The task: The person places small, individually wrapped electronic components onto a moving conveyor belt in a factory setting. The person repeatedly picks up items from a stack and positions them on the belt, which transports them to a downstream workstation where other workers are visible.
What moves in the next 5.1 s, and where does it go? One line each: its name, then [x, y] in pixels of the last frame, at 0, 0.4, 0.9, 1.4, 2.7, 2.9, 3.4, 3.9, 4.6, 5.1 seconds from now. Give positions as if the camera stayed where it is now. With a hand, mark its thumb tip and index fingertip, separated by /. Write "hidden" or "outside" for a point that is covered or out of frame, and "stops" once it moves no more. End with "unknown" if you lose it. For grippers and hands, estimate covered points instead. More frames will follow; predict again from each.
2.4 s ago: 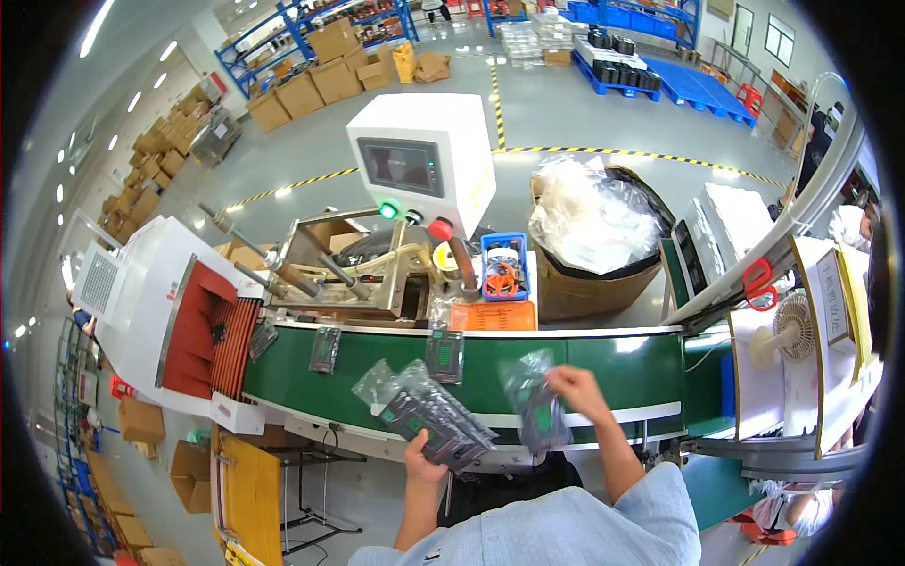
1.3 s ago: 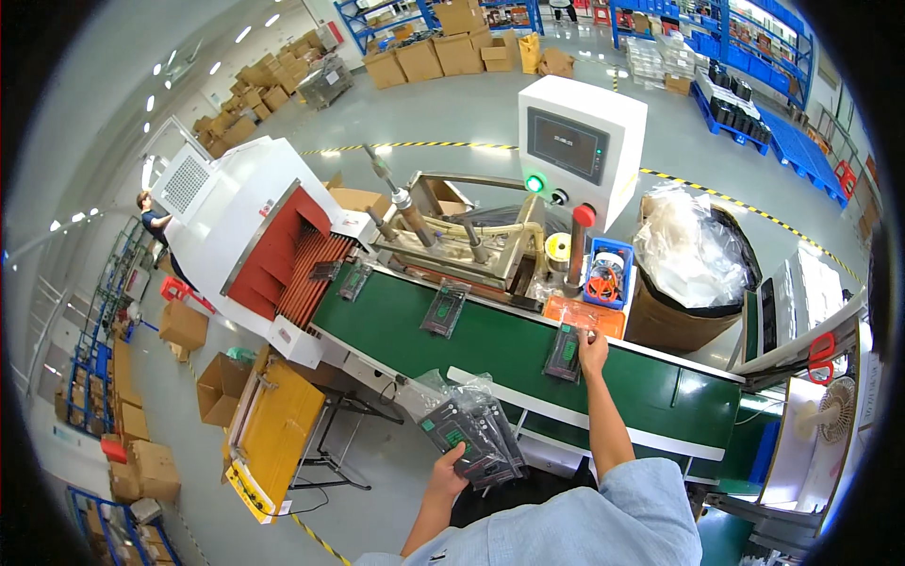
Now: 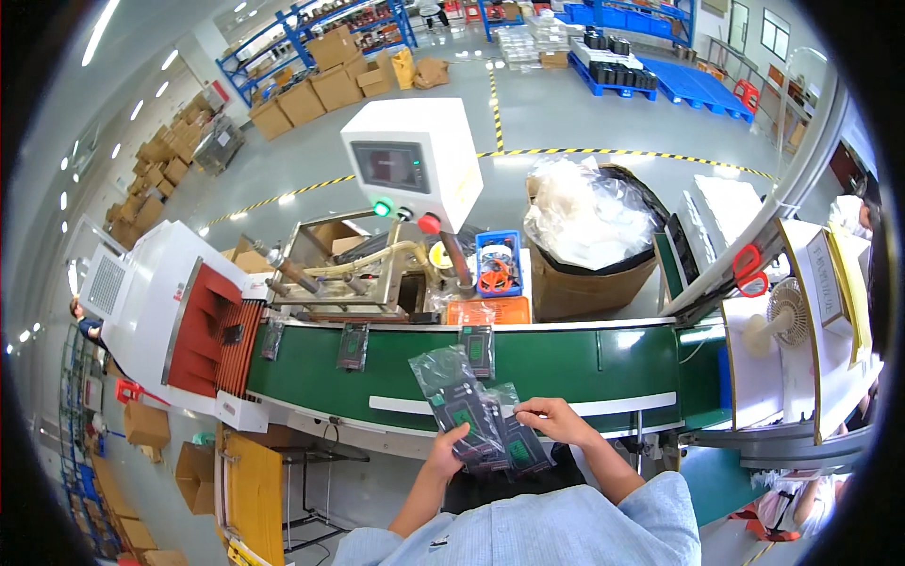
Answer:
first bunch of bagged dark components: [460, 410] [475, 392] [467, 429] [441, 426] [515, 415] [531, 416] [519, 475] [484, 504] [651, 347] [613, 343]
bagged dark component with green label: [516, 436] [602, 374] [554, 346] [492, 347] stops
bagged dark component with green label: hidden hidden hidden hidden [614, 341] [617, 339] [542, 363] stops
left hand: [465, 427]/[476, 414] [447, 397]/[468, 379] [451, 449]/[460, 435] [451, 448]/[452, 431] [503, 447]/[508, 433] [518, 446]/[522, 432] [511, 482]/[517, 464] [488, 502]/[498, 486] [527, 469]/[534, 461] [527, 476]/[533, 469]
right hand: [520, 417]/[517, 412] [617, 353]/[613, 352] [568, 325]/[571, 328] [480, 418]/[473, 419] [621, 321]/[624, 325] [614, 328]/[622, 328] [559, 429]/[565, 425] [521, 476]/[516, 464] [658, 322]/[658, 321] [619, 323]/[619, 324]

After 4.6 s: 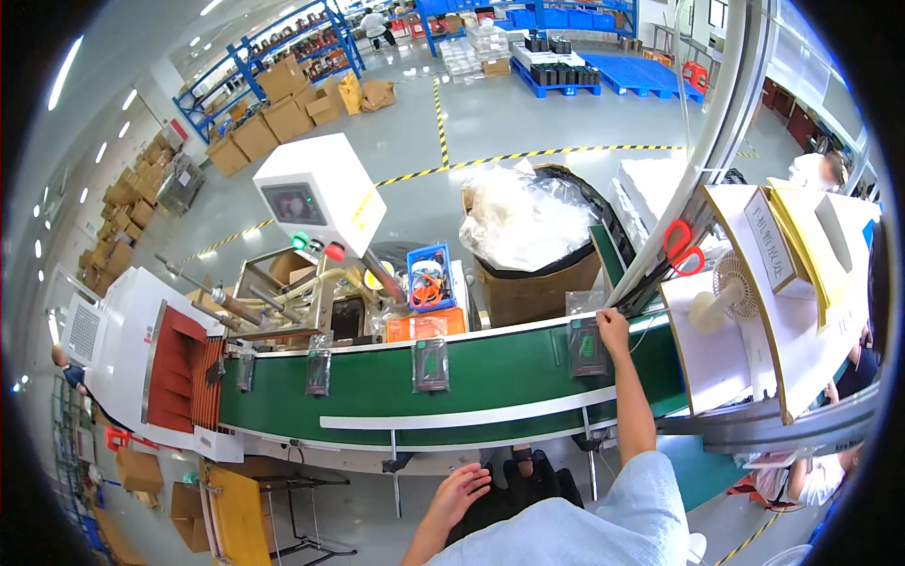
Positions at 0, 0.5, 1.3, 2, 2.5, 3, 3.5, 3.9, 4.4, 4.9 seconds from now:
first bunch of bagged dark components: [587, 341] [545, 343] [286, 371] stops
second bunch of bagged dark components: hidden hidden [766, 450] [779, 435] [785, 430] [782, 448] [684, 486] [678, 489] [666, 496] [633, 555]
left hand: [469, 475]/[477, 467] [471, 482]/[479, 475] [584, 522]/[588, 518] [742, 405]/[732, 393] [744, 411]/[734, 401] [731, 442]/[716, 416] [624, 502]/[621, 494] [636, 485]/[622, 459] [658, 490]/[644, 469] [593, 547]/[599, 520]
right hand: [598, 315]/[599, 314] [557, 321]/[558, 322] [608, 555]/[605, 555] [750, 440]/[738, 438] [753, 435]/[741, 430] [748, 461]/[745, 447] [667, 481]/[655, 472] [662, 478]/[651, 467] [676, 468]/[655, 463] [647, 520]/[648, 507]

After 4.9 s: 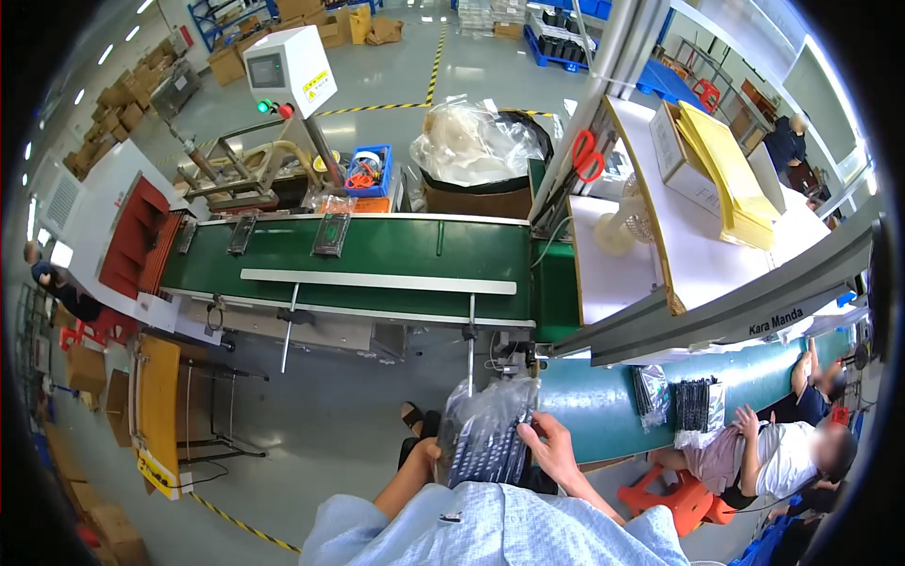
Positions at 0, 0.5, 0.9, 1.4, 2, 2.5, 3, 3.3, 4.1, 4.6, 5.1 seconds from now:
second bunch of bagged dark components: [485, 436] [327, 397] [289, 389] [256, 337] [258, 286] [247, 248] [267, 239] [263, 233] [258, 260] [231, 256] [244, 241]
bagged dark component with green label: hidden hidden [383, 258] [354, 244] [340, 238] [236, 219] stops
bagged dark component with green label: hidden hidden hidden hidden hidden hidden [323, 263] [402, 243] [381, 233] [319, 213] [319, 213]
left hand: [460, 444]/[477, 426] [337, 429]/[362, 411] [303, 417]/[326, 399] [270, 371]/[292, 359] [260, 330]/[283, 320] [259, 311]/[284, 301] [264, 275]/[289, 265] [256, 274]/[279, 262] [253, 307]/[273, 293] [257, 316]/[275, 301] [252, 289]/[268, 274]
right hand: [523, 429]/[527, 417] [404, 374]/[408, 368] [408, 230]/[412, 241] [369, 220]/[374, 227] [353, 211]/[363, 216] [304, 243]/[310, 243] [339, 252]/[340, 254] [425, 224]/[424, 230] [397, 213]/[414, 210] [290, 252]/[296, 260] [322, 255]/[324, 261]

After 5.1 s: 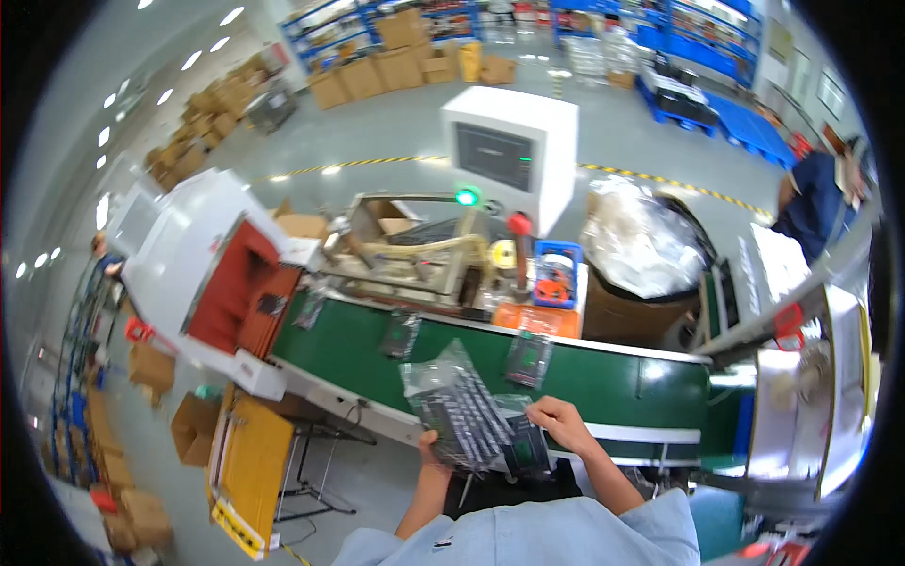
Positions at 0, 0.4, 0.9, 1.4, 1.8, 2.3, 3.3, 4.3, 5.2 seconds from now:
second bunch of bagged dark components: [455, 410] [463, 409] [502, 431] [517, 431] [500, 444] [470, 420] [460, 436] [454, 446] [501, 421]
bagged dark component with green label: [523, 443] [674, 384] [656, 371] [528, 366] stops
bagged dark component with green label: hidden hidden hidden hidden hidden [547, 457] [649, 367] [637, 387] [637, 387]
left hand: [433, 433]/[449, 412] [429, 429]/[452, 406] [474, 450]/[490, 427] [488, 455]/[507, 435] [471, 464]/[489, 447] [447, 437]/[464, 418] [428, 449]/[452, 428] [434, 464]/[451, 447] [478, 438]/[496, 408]
right hand: [536, 413]/[534, 415] [685, 361]/[680, 363] [663, 354]/[663, 357] [593, 372]/[587, 379] [531, 409]/[528, 410] [548, 427]/[548, 426] [652, 345]/[660, 346] [483, 426]/[479, 426] [701, 360]/[699, 360]

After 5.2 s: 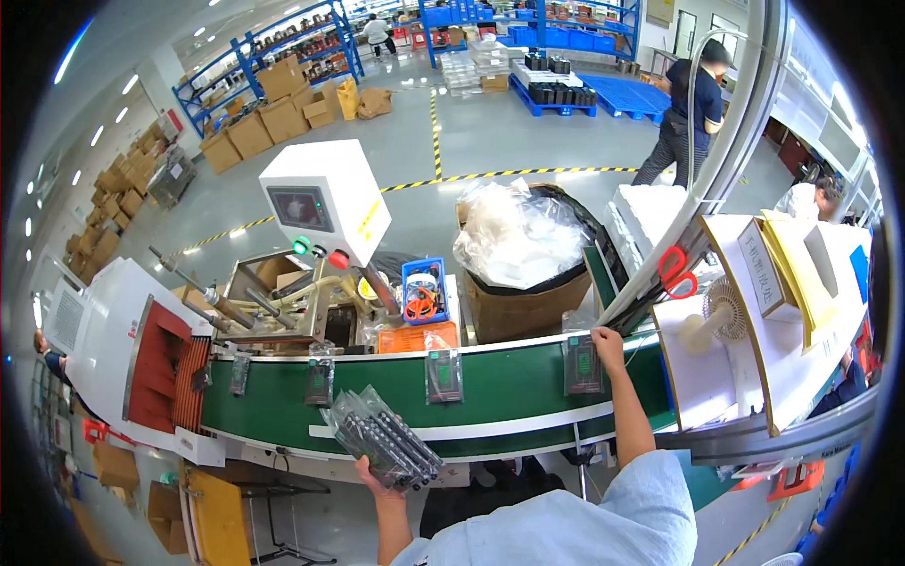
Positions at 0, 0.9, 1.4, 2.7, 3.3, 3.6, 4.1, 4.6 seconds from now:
second bunch of bagged dark components: [382, 440] [416, 428] [455, 426] [362, 455] [398, 468] [393, 473] [389, 464] [414, 446]
bagged dark component with green label: [581, 361] [533, 349] [401, 378] stops
bagged dark component with green label: hidden hidden hidden [615, 352] [558, 357] [542, 355] stops
left hand: [361, 458]/[377, 429] [394, 444]/[410, 440] [439, 427]/[461, 432] [342, 463]/[364, 439] [380, 481]/[395, 466] [378, 486]/[392, 474] [390, 481]/[398, 466] [415, 458]/[425, 446]
right hand: [594, 332]/[593, 332] [531, 338]/[543, 339] [486, 406]/[479, 404] [625, 324]/[625, 325] [570, 331]/[572, 334] [554, 332]/[562, 334] [448, 420]/[442, 417] [469, 438]/[469, 440]

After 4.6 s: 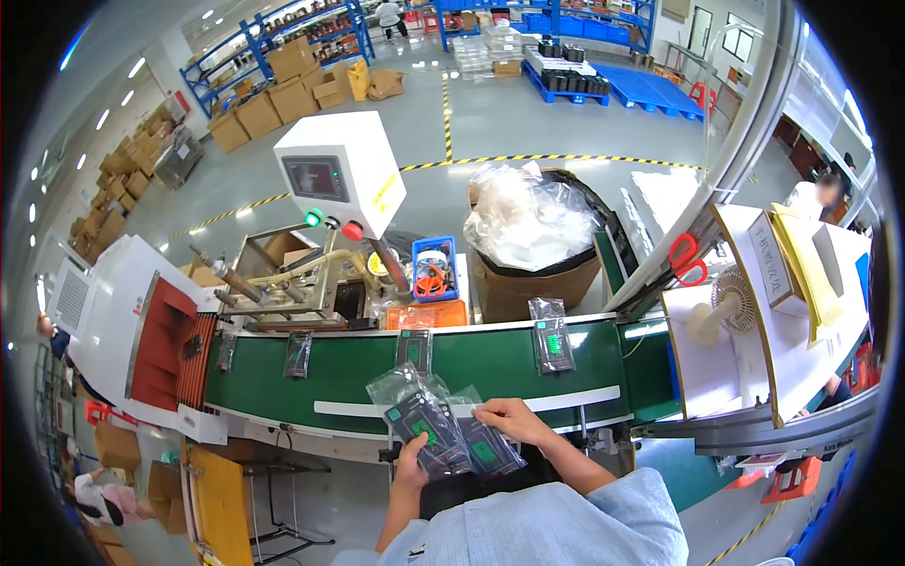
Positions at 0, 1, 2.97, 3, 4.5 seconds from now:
second bunch of bagged dark components: [423, 423] [360, 457] [399, 452] [399, 450] [384, 434]
bagged dark component with green label: [485, 439] [598, 338] [524, 343] stops
left hand: [423, 435]/[433, 423] [356, 470]/[362, 461] [404, 462]/[411, 445] [403, 462]/[410, 446] [381, 446]/[385, 435]
right hand: [479, 415]/[479, 418] [617, 307]/[614, 304] [421, 432]/[419, 434] [420, 432]/[419, 434] [627, 305]/[626, 307]

